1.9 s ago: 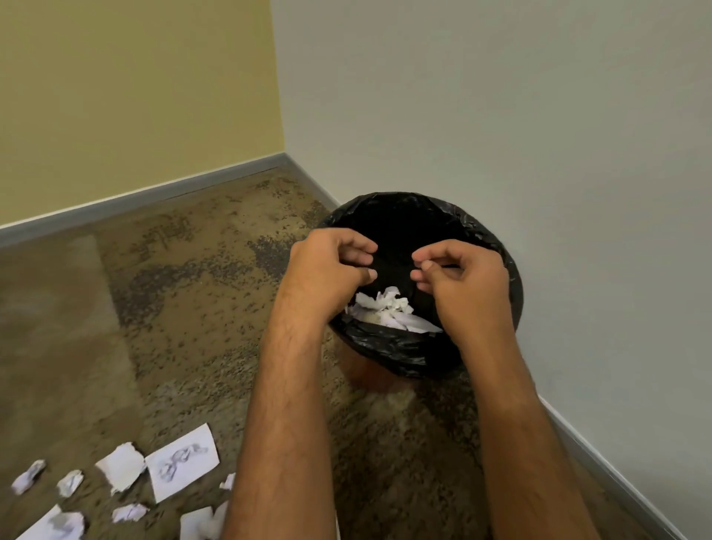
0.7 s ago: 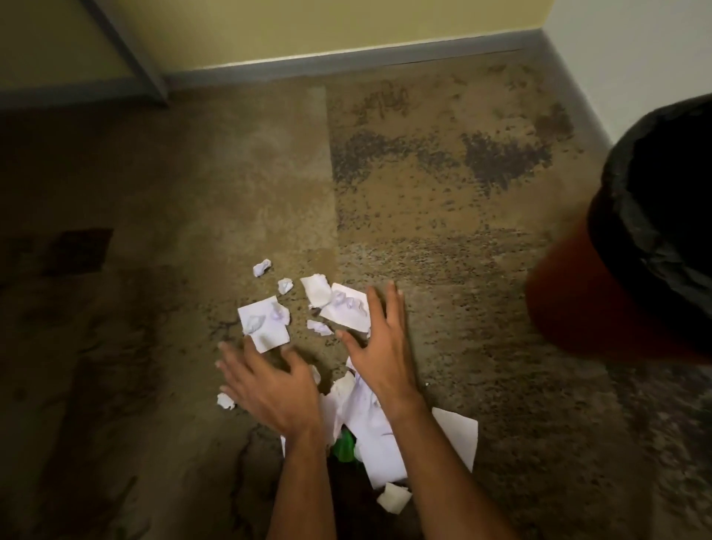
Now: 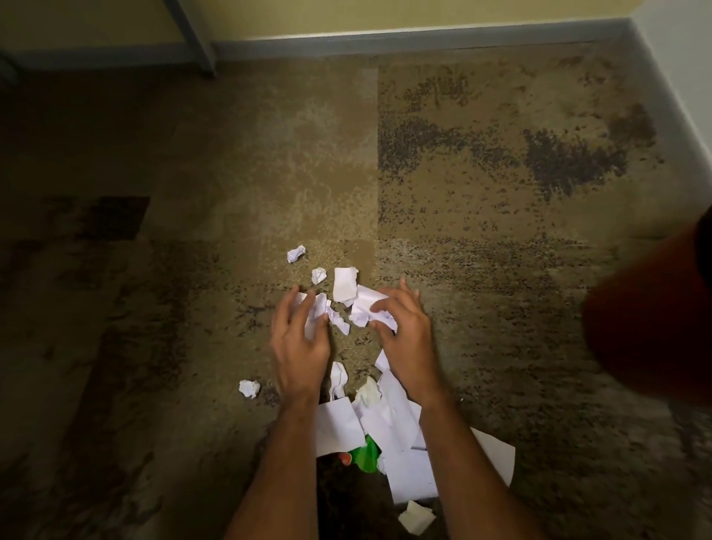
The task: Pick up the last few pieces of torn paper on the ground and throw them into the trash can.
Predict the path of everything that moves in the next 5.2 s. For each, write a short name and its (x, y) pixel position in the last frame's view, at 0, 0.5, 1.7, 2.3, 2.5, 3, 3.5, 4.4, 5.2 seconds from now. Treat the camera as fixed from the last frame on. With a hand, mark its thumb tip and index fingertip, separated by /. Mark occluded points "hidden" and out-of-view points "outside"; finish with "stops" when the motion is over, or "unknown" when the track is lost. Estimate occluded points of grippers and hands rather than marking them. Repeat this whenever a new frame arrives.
square white paper piece: (313, 313) (326, 324) (328, 323) (396, 292) (478, 254) outside hidden hidden hidden
white paper piece with scribble: (372, 307) (377, 304) (386, 290) (429, 266) (497, 237) outside hidden hidden hidden
left hand: (320, 319)/(312, 297) (336, 317)/(317, 293) (313, 309)/(311, 319) (374, 231)/(387, 262) (468, 172)/(475, 220) outside outside (357, 289)/(306, 265) (368, 342)/(310, 284)
right hand: (378, 326)/(374, 317) (388, 319)/(384, 304) (396, 304)/(390, 289) (447, 278)/(454, 262) (536, 253)/(549, 233) outside outside (402, 330)/(422, 299) (337, 324)/(325, 256)

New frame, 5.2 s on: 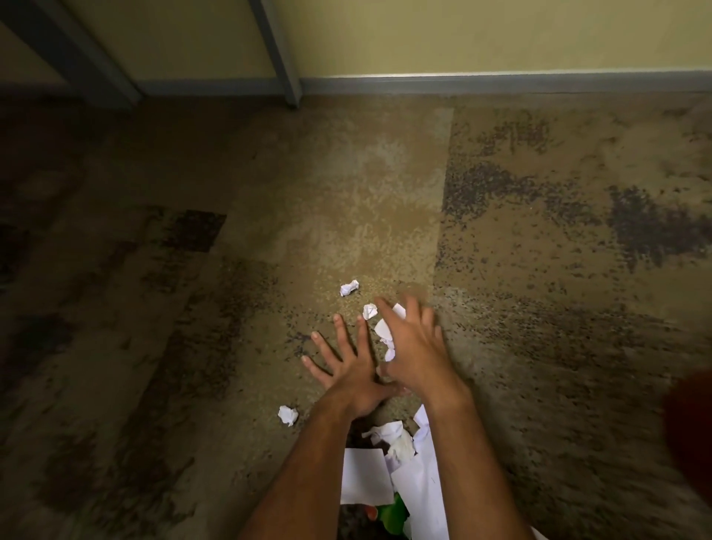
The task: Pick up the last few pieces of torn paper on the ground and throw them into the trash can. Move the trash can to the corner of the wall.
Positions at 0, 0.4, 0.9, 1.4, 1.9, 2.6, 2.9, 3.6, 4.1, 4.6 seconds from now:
torn white paper scrap: (388, 326) (391, 351) (373, 300) (401, 317) (430, 336) (558, 330) (645, 314) outside hidden hidden
small crumpled paper ball: (369, 311) (369, 311) (369, 315) (371, 328) (384, 334) (399, 331) hidden hidden hidden hidden
twisted white paper scrap: (389, 353) (395, 354) hidden hidden hidden (557, 351) (650, 343) hidden hidden hidden
left hand: (410, 391)/(359, 321) (405, 392)/(360, 320) (412, 391)/(357, 322) (410, 386)/(344, 324) (414, 380)/(360, 318) (395, 342)/(391, 329) (538, 311)/(535, 313) outside (652, 260)/(643, 258) (306, 375)/(267, 365)
right hand: (380, 368)/(378, 298) (391, 363)/(380, 338) (372, 308)/(359, 293) (388, 332)/(375, 325) (415, 345)/(418, 331) (543, 337)/(553, 314) (651, 327)/(678, 296) outside outside (388, 452)/(444, 385)

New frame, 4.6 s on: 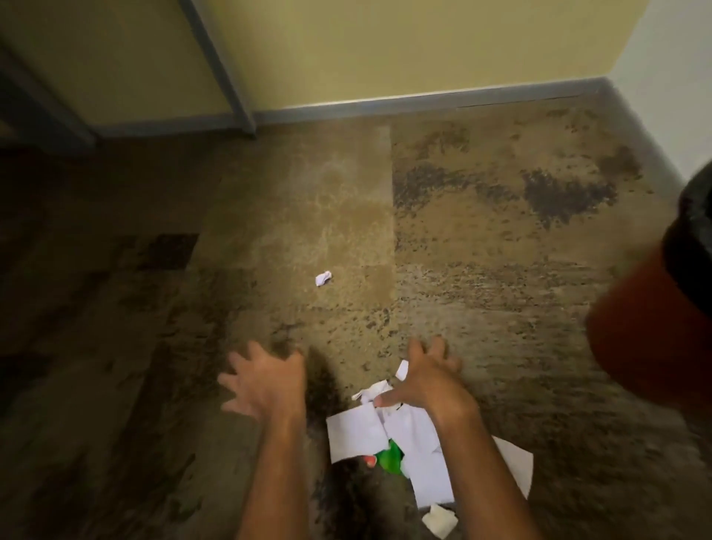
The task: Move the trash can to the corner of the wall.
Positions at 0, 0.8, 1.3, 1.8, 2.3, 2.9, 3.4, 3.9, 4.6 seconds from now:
large creased white paper: (412, 429) (412, 429) (412, 429) (413, 403) (494, 308) outside hidden hidden hidden
small torn white paper piece: (403, 370) (366, 375) (390, 353) (430, 331) (552, 285) outside hidden hidden hidden
left hand: (294, 353)/(256, 352) (337, 411)/(326, 407) (401, 417)/(368, 416) (390, 368)/(384, 370) (510, 258)/(499, 268) outside outside (677, 181)/(679, 176) (371, 318)/(354, 296)
right hand: (376, 402)/(415, 342) (370, 390)/(369, 380) (389, 377)/(388, 357) (420, 354)/(426, 338) (545, 290)/(559, 286) outside outside outside (418, 382)/(468, 317)

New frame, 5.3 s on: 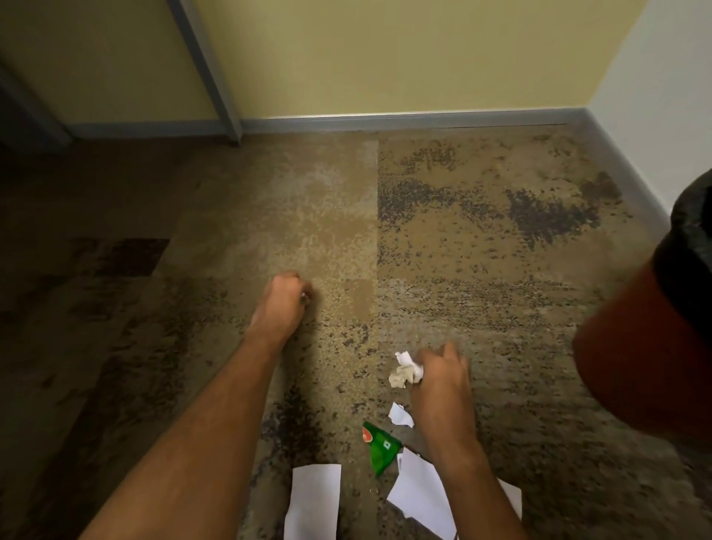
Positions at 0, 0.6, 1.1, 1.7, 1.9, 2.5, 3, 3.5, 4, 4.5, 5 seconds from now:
oblong crumpled paper scrap: (304, 295) (369, 287) (480, 272) outside hidden hidden hidden hidden hidden hidden hidden
green wrapper: (380, 448) (380, 448) (380, 448) (380, 448) (380, 448) (380, 448) (370, 429) hidden hidden hidden hidden
torn white paper sheet: (421, 493) (421, 493) (421, 493) (421, 493) (421, 493) (421, 493) (425, 484) (421, 478) (424, 471) outside outside
rectangular white paper sheet: (511, 498) (511, 498) (511, 498) (511, 498) (511, 498) (511, 498) (472, 511) (431, 526) (444, 503) outside outside
crumpled beige and white paper scraps: (405, 372) (396, 391) (521, 289) outside hidden hidden hidden hidden hidden hidden hidden
small white paper scrap: (400, 415) (400, 415) (400, 415) hidden hidden hidden (391, 417) (390, 428) (388, 438) (386, 449) (386, 449)
left hand: (300, 301)/(310, 297) (356, 372)/(370, 366) (462, 280)/(467, 270) outside outside (432, 467)/(438, 394) (397, 507)/(419, 440) (400, 473)/(409, 458) (423, 481)/(431, 462) outside outside
right hand: (415, 386)/(415, 359) (413, 399)/(408, 385) (509, 320)/(511, 285) outside outside outside/(514, 432) (410, 538)/(460, 454) (426, 521)/(445, 458) (441, 495)/(456, 467) outside outside

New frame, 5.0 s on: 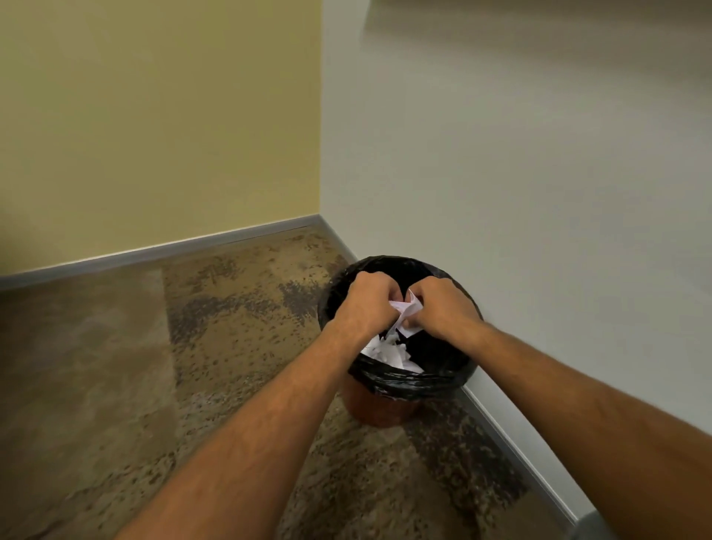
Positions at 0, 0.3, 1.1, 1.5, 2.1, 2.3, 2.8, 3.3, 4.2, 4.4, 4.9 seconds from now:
rectangular white paper sheet: outside outside outside outside outside outside outside outside (376, 314) (378, 354) hidden
small white paper scrap: outside outside outside outside outside outside outside outside (366, 389) (403, 354) hidden
left hand: (398, 319)/(395, 316) (376, 321)/(377, 283) outside outside outside outside outside outside (359, 315)/(356, 302) (362, 306)/(346, 285) (170, 400)/(163, 397)
right hand: (408, 325)/(417, 321) (409, 328)/(396, 294) outside/(216, 515) outside/(182, 473) outside outside outside outside (403, 315)/(402, 313) (409, 302)/(406, 301) (248, 420)/(245, 411)

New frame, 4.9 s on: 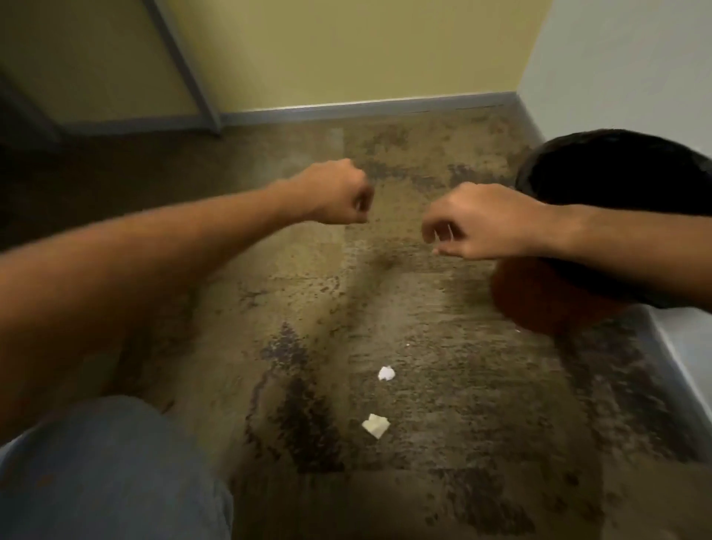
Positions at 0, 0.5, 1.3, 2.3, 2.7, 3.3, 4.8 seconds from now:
red trash can with black liner: (606, 228) (606, 228) (606, 228) (606, 228) (606, 228) (606, 228) (584, 248)
folded cream paper scrap: (376, 425) (376, 425) (376, 425) (375, 442) (377, 440) (463, 235) hidden
small crumpled paper ball: (386, 373) (386, 373) (386, 373) hidden hidden (469, 229) hidden
left hand: (365, 215)/(359, 212) (338, 375)/(340, 372) (346, 381)/(343, 381) (345, 376)/(342, 366) (358, 358)/(354, 361) (452, 208)/(454, 218) (538, 168)/(529, 175)
right hand: (433, 250)/(431, 242) (424, 363)/(424, 359) (386, 386)/(379, 369) (368, 441)/(361, 434) (381, 428)/(365, 426) (468, 246)/(466, 224) outside

